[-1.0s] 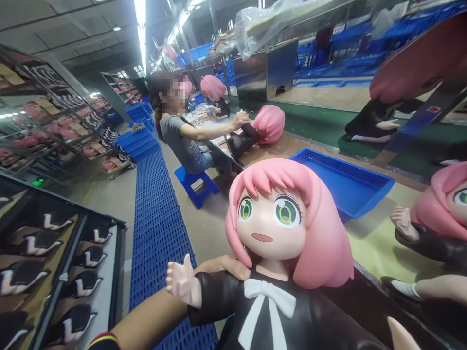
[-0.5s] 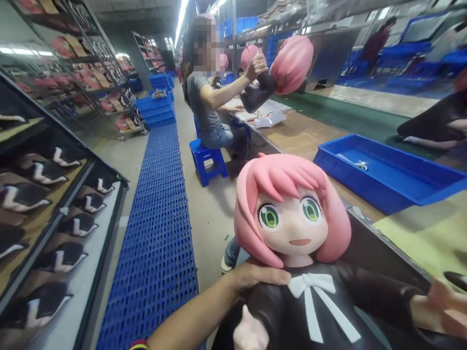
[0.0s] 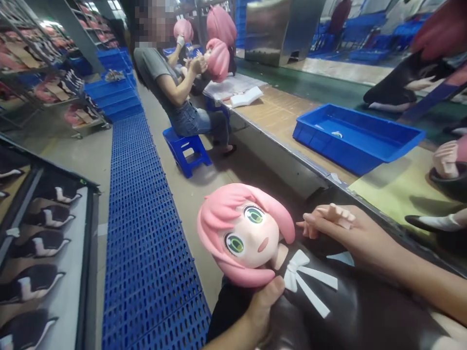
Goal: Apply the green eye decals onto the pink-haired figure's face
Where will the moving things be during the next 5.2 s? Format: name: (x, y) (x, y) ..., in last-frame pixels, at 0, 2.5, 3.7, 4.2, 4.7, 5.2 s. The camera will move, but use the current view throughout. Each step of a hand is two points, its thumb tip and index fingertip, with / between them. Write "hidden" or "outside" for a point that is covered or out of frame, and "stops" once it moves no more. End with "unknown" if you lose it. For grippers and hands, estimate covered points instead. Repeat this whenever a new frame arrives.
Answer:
pink-haired figure in black dress: (288, 264) (290, 250) (284, 251) (283, 249) (285, 251) (285, 254)
left hand: (280, 273)/(299, 269) (258, 227)/(261, 216) (260, 229)/(261, 220) stops

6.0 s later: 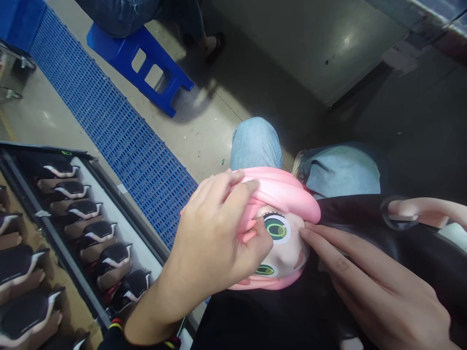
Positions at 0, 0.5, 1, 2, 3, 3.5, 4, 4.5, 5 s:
right hand: (341, 261)/(309, 237) (337, 261)/(311, 239) (336, 260)/(303, 241) (324, 250)/(311, 232) (320, 234)/(305, 229) (319, 231)/(308, 227) (318, 235)/(306, 227) (318, 230)/(303, 226) (314, 230)/(305, 229)

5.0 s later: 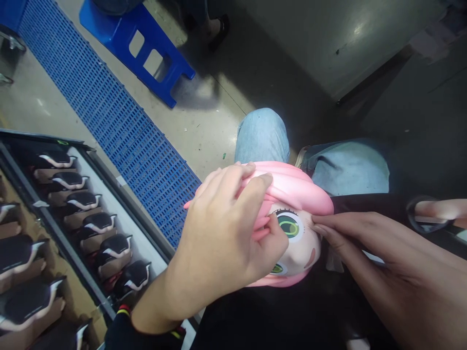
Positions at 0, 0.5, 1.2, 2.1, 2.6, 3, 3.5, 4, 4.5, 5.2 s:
pink-haired figure in black dress: (312, 246) (310, 247) (309, 244) (304, 246) stops
left hand: (264, 213)/(271, 181) (264, 215)/(271, 183) (269, 214)/(267, 182) (258, 223)/(257, 190) (260, 226)/(256, 191) stops
right hand: (331, 229)/(320, 227) (329, 243)/(319, 236) (320, 241)/(315, 237) (328, 244)/(306, 232) (332, 246)/(303, 234) (333, 249)/(301, 234) (326, 285)/(302, 236) (333, 267)/(301, 233) (338, 251)/(303, 235) (332, 246)/(300, 233)

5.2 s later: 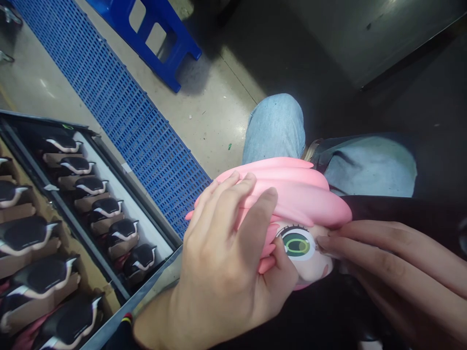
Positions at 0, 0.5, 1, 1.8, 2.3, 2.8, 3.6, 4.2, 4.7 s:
right hand: (358, 262)/(318, 243) (361, 268)/(318, 246) (358, 276)/(315, 245) (345, 268)/(323, 243) (325, 245)/(334, 239) (322, 240)/(332, 242) (324, 248)/(333, 244) (322, 248)/(332, 245) (326, 232)/(330, 241)

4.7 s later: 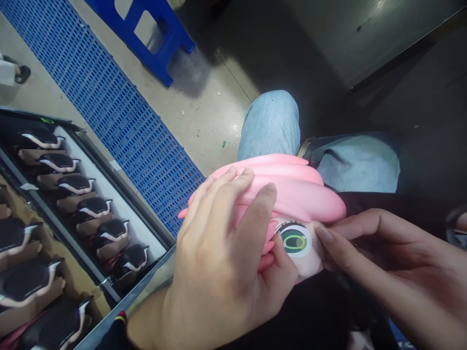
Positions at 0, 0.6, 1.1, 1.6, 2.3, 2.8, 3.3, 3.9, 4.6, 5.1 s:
left hand: (270, 230)/(272, 189) (273, 229)/(272, 190) (272, 230)/(270, 189) (271, 229)/(272, 189) (274, 233)/(282, 192) (285, 230)/(289, 195) (288, 229)/(291, 193) (277, 231)/(287, 192) (280, 235)/(274, 191) (279, 235)/(275, 192)
right hand: (323, 228)/(326, 237) (321, 241)/(327, 238) (315, 241)/(326, 237) (324, 230)/(339, 267) (320, 228)/(337, 271) (322, 230)/(327, 264) (316, 232)/(338, 272) (314, 234)/(331, 271) (324, 229)/(341, 264) (320, 234)/(339, 276)

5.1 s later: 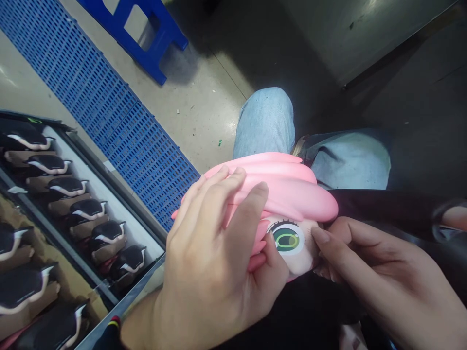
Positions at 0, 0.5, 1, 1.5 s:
left hand: (271, 234)/(266, 192) (274, 237)/(274, 191) (274, 235)/(274, 193) (282, 233)/(283, 194)
right hand: (311, 233)/(331, 273) (310, 233)/(331, 272) (310, 231)/(329, 271) (329, 227)/(338, 266)

